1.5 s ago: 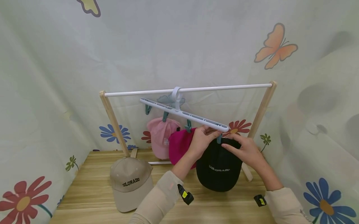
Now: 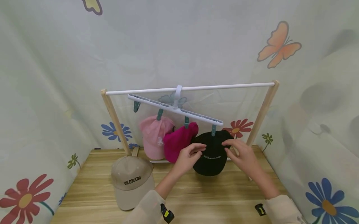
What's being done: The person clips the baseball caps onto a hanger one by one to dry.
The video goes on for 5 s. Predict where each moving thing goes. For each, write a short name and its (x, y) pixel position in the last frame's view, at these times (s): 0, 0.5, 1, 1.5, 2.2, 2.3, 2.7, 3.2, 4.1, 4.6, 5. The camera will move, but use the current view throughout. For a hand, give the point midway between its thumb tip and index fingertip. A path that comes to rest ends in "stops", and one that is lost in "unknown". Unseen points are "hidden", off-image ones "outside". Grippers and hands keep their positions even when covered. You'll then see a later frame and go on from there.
left hand: (205, 148) (201, 156) (196, 162) (194, 166) (181, 168) (179, 168) (172, 169) (164, 169) (153, 168) (148, 168) (146, 169)
right hand: (225, 146) (219, 153) (211, 160) (206, 164) (198, 166) (197, 166) (192, 165) (183, 166) (171, 167) (168, 166) (166, 166)

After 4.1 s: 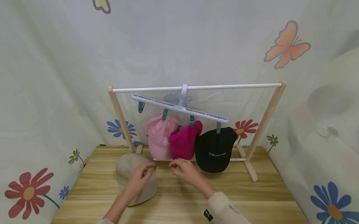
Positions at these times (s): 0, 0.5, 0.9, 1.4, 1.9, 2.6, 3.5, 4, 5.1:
left hand: (157, 166) (152, 166) (150, 167) (146, 167) (141, 167) (134, 161) (130, 156) stops
right hand: (174, 166) (172, 164) (169, 164) (163, 164) (157, 163) (147, 158) (142, 154) stops

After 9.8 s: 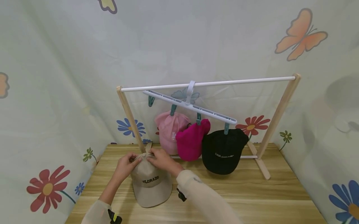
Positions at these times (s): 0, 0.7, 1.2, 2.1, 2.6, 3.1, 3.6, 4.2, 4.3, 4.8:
beige baseball cap: (151, 180) (151, 178) (151, 179) (155, 177) (158, 176) (161, 173) (160, 173) stops
left hand: (144, 157) (146, 155) (148, 155) (152, 155) (156, 153) (159, 149) (159, 147) (158, 145) stops
right hand: (152, 155) (153, 154) (156, 155) (160, 156) (164, 154) (167, 151) (165, 149) (162, 147) stops

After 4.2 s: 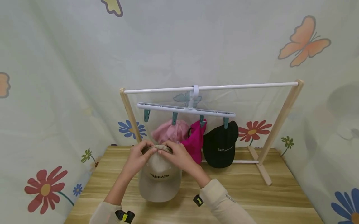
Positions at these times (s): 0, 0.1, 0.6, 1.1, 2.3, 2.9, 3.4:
beige baseball cap: (160, 174) (160, 175) (159, 174) (159, 170) (155, 164) (157, 164) (158, 165)
left hand: (159, 147) (159, 147) (159, 146) (158, 144) (153, 130) (148, 115) (150, 106)
right hand: (163, 150) (163, 150) (162, 149) (162, 146) (160, 139) stops

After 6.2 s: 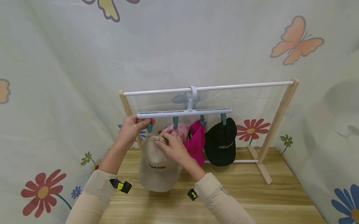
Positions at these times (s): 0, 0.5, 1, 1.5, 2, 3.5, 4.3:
beige baseball cap: (159, 164) (161, 163) (160, 162) (159, 161) (158, 159) (158, 158) (161, 156)
right hand: (161, 140) (161, 139) (160, 138) (159, 137) (158, 134) (159, 134) (162, 133)

